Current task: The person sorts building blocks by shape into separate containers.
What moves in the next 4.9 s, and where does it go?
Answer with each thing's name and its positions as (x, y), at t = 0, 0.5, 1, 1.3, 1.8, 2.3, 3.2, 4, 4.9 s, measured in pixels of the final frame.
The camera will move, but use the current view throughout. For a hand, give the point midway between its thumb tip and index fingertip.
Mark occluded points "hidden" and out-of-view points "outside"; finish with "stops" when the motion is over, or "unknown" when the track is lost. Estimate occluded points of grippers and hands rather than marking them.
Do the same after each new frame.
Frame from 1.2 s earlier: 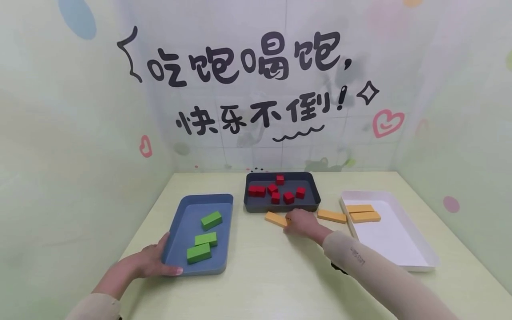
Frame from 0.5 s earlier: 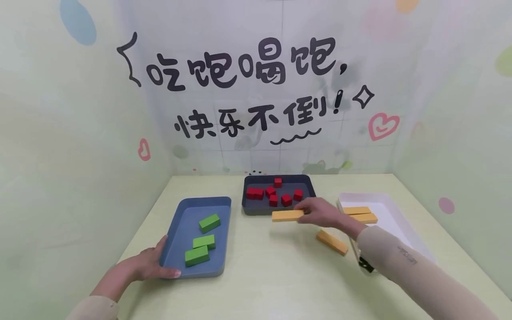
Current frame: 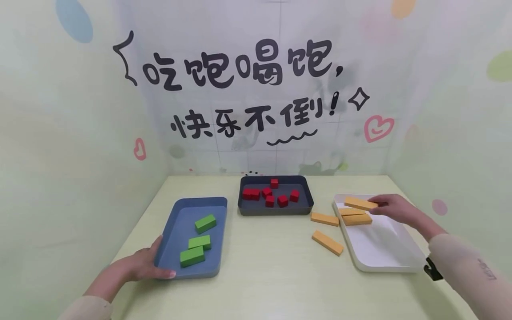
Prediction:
long orange block: (361, 204) (364, 225) stops
long orange block: (327, 243) (327, 243) (327, 243) (327, 243) (324, 240) (316, 246) (329, 229) (363, 233) (365, 234)
right hand: (359, 208) (362, 224) (347, 212) (329, 219) (315, 244) (309, 249) (330, 231) (361, 226) (327, 216)

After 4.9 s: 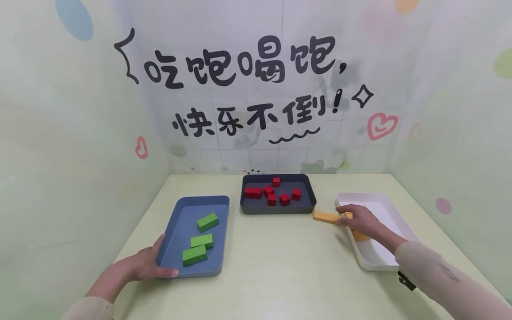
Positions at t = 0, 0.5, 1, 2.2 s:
long orange block: (327, 218) (326, 218) (325, 224) (380, 246)
right hand: (330, 215) (325, 221) (324, 228) (378, 239)

